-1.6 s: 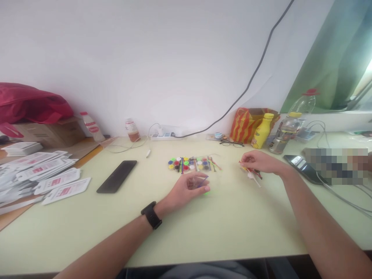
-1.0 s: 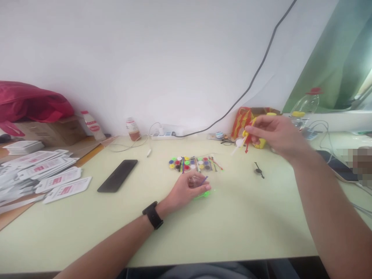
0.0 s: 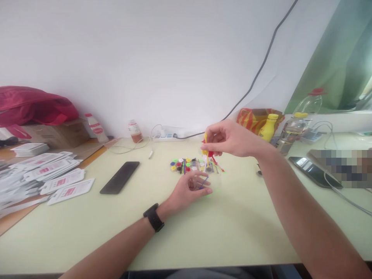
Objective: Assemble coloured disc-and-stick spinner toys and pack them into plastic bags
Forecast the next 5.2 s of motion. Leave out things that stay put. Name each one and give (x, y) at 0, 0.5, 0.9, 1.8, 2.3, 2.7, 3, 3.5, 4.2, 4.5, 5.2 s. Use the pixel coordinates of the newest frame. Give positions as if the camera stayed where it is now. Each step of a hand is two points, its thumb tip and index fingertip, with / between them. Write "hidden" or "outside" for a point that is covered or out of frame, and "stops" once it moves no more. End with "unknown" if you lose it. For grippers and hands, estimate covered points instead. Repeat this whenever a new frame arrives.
bunch of yellow, red and white spinners: (208, 150) (212, 143) (210, 146) (204, 179) (206, 183) (206, 183) (205, 182) (203, 179) (207, 186) stops
black spinner: (260, 173) (260, 173) (260, 173) (260, 173) (263, 174) (226, 137) (211, 149) (203, 182) (206, 192) (208, 192) (210, 188)
left hand: (212, 192)/(208, 178) (213, 189)/(208, 179) (214, 194)/(209, 179) (212, 188)/(208, 174) (214, 191)/(208, 183) (213, 190)/(208, 184) (213, 189)/(211, 182) (213, 189)/(209, 179) (210, 182)/(210, 180) (214, 192)/(211, 178) (216, 194)/(210, 188)
right hand: (201, 151)/(212, 149) (208, 143)/(217, 140) (201, 142)/(213, 142) (218, 139)/(223, 142) (257, 170)/(255, 165) (233, 129)/(233, 127) (211, 145)/(211, 147) (211, 150)/(212, 153) (212, 178)/(216, 180) (217, 177)/(217, 177) (215, 176)/(217, 176)

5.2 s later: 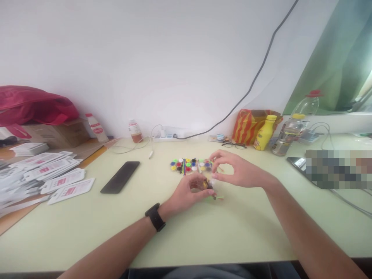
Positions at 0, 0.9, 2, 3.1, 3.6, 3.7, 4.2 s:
clear plastic bag: (209, 188) (202, 191) (204, 187) (204, 184) (202, 183) (203, 183) (201, 189)
black spinner: (210, 188) (203, 192) (203, 188) (202, 185) (202, 185) (203, 184) (201, 191)
left hand: (215, 193)/(210, 187) (205, 176)/(205, 177) (194, 167)/(194, 167) (195, 170)/(195, 167) (195, 170)/(194, 171) (195, 171)/(194, 171) (201, 174)/(201, 175)
right hand: (214, 175)/(216, 176) (211, 172)/(208, 154) (212, 166)/(211, 166) (210, 168)/(208, 167) (211, 169)/(209, 171) (212, 169)/(210, 174) (207, 174)/(206, 176)

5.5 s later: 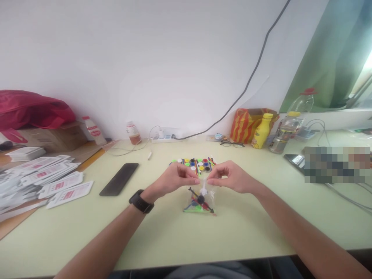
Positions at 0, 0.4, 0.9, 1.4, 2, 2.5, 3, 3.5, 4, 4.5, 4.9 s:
clear plastic bag: (200, 198) (207, 204) (260, 185) (261, 171) (263, 156) stops
bunch of yellow, red and white spinners: (203, 200) (208, 206) (263, 188) hidden hidden hidden hidden hidden hidden hidden hidden
black spinner: (201, 199) (207, 207) (260, 185) hidden hidden hidden hidden hidden hidden hidden hidden
bunch of coloured discs and sticks: (208, 164) (208, 164) (208, 164) (208, 164) (207, 165) (212, 166) (211, 188) (210, 197) stops
white disc: hidden hidden (204, 162) (204, 162) (204, 162) (204, 162) (204, 162) (206, 165) (201, 190) (203, 195) (204, 197)
red stick: hidden hidden (216, 165) (216, 165) (216, 165) (216, 165) (216, 165) (216, 165) (216, 165) (216, 165) (214, 187)
left hand: (200, 184)/(197, 184) (201, 190)/(196, 191) (200, 190)/(196, 193) (202, 197)/(200, 199) (203, 195)/(200, 197) (203, 195)/(201, 197) (198, 175)/(199, 178) (197, 174)/(197, 181) (190, 168)/(195, 166) (205, 201)/(206, 194) (206, 201)/(206, 197)
right hand: (208, 183)/(208, 184) (216, 191)/(219, 193) (260, 167)/(268, 173) unknown

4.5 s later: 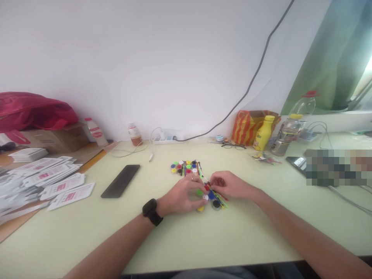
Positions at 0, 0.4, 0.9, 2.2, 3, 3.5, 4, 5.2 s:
white disc: (205, 197) (206, 199) (202, 182) (200, 178) (203, 181) (206, 185) (206, 187) (204, 179)
white stick: hidden hidden (221, 188) (213, 171) (215, 183) (215, 184) (212, 185) (209, 184)
red stick: (220, 195) (217, 189) hidden (224, 185) (224, 185) (224, 185) (224, 185) hidden
left hand: (208, 203)/(208, 196) (208, 203)/(208, 199) (207, 187)/(204, 184) (205, 182)/(202, 176) (207, 186)/(207, 179) (207, 189)/(209, 184) (209, 191)/(208, 188) (205, 181)/(204, 177)
right hand: (213, 187)/(213, 188) (217, 187)/(216, 188) (220, 183)/(219, 185) (219, 172)/(215, 172) (211, 182)/(208, 181) (212, 186)/(210, 183) (212, 186)/(209, 184) (215, 178)/(224, 191)

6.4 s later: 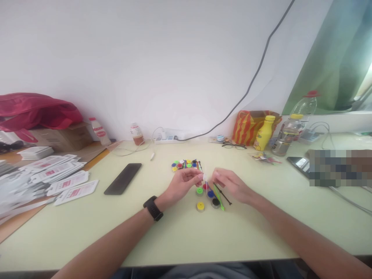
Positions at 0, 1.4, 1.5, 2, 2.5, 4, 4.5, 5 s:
right hand: (215, 174)/(213, 177) (214, 174)/(222, 183) (211, 178)/(217, 179) (212, 179)/(212, 163) (210, 180)/(217, 185) (212, 181)/(211, 163) (211, 178)/(220, 184) (210, 182)/(208, 172)

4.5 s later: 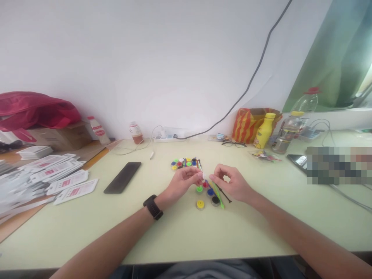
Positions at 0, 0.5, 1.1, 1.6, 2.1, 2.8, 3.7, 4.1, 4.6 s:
white disc: (205, 176) (205, 176) (205, 176) (204, 175) (204, 176) (205, 175) (236, 156) hidden hidden
white stick: (206, 180) (204, 184) (207, 180) (205, 182) (206, 180) (204, 182) (237, 155) hidden hidden
left hand: (203, 175)/(204, 177) (204, 175)/(204, 178) (203, 174)/(204, 176) (203, 174)/(203, 174) (204, 175)/(204, 176) (205, 175)/(204, 178) (207, 186)/(207, 183) (208, 189)/(209, 186) (207, 191)/(208, 187)
right hand: (210, 177)/(219, 183) (209, 180)/(207, 170) (211, 173)/(211, 163) (214, 170)/(221, 182) (208, 181)/(206, 168) (207, 181)/(203, 173) (236, 155)/(239, 161) (239, 172)/(242, 177) (224, 179)/(231, 182)

